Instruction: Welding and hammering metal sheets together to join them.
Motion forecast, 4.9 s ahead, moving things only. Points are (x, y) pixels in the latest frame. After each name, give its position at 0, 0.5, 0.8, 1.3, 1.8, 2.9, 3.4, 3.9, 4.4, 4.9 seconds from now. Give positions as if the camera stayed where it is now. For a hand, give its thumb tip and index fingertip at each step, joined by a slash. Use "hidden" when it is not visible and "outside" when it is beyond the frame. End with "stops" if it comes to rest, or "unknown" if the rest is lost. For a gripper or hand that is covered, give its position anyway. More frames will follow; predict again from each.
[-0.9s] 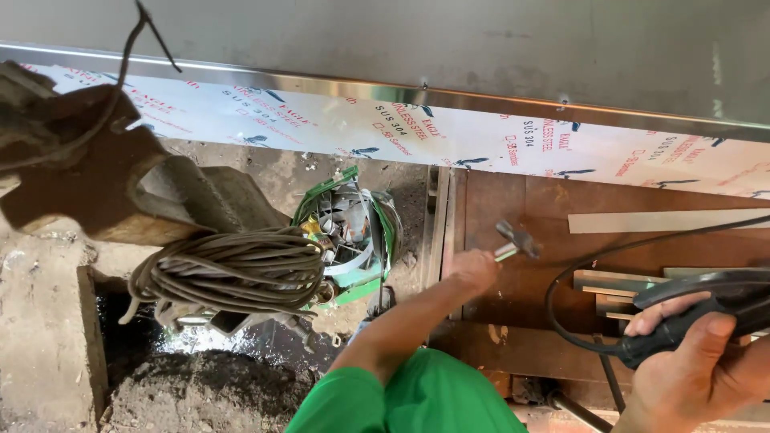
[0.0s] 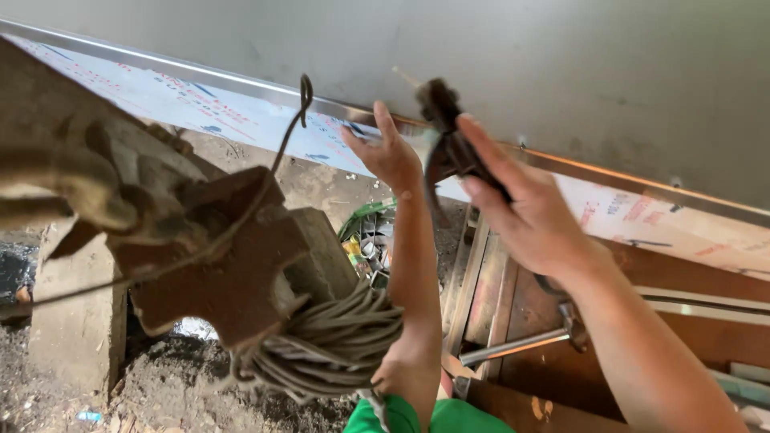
black welding electrode holder: (463, 150) (418, 144) (437, 151) (395, 167) (408, 147) (409, 156) (391, 139) (394, 155) stops
left hand: (378, 108)/(341, 125) (453, 246)/(429, 213) (200, 298)/(199, 298) (245, 242)/(243, 242) (350, 275)/(347, 274) (347, 79)/(294, 88) (335, 73)/(272, 80) (333, 81)/(278, 90) stops
right hand: (466, 186)/(470, 118) (426, 174)/(422, 114) (443, 187)/(447, 133) (404, 198)/(400, 150) (410, 179)/(415, 131) (416, 183)/(417, 132) (399, 165)/(399, 113) (401, 179)/(413, 126) (400, 175)/(411, 126) (394, 174)/(407, 124)

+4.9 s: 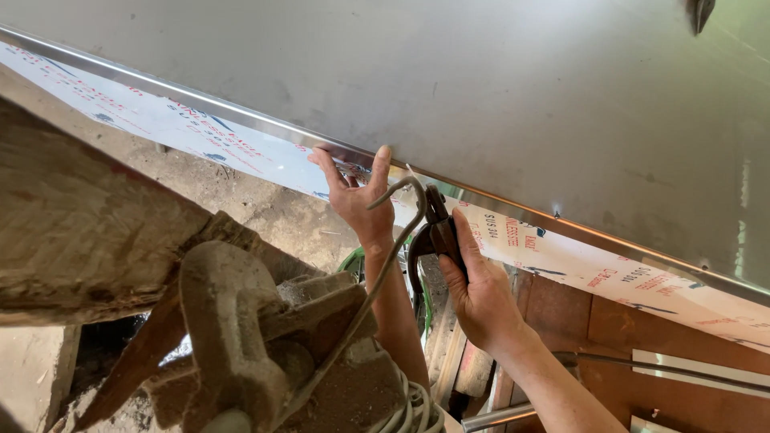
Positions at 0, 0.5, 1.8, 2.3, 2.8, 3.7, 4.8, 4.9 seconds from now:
hammer with shiny steel handle: (519, 413) (519, 413) (519, 413) (519, 413) (519, 413) (519, 413) (634, 376) (589, 349)
black welding electrode holder: (440, 236) (439, 244) (439, 239) (439, 243) (440, 232) outside outside outside
left hand: (385, 151)/(320, 147) (382, 151)/(317, 143) (371, 153)/(304, 148) (378, 155)/(312, 148) (375, 153)/(310, 147) (398, 169)/(350, 161) (546, 246)/(525, 232) (517, 202)/(495, 183)
right hand: (443, 261)/(463, 210) (443, 271)/(464, 219) (440, 264)/(457, 211) (446, 264)/(463, 216) (441, 257)/(461, 204) outside outside outside

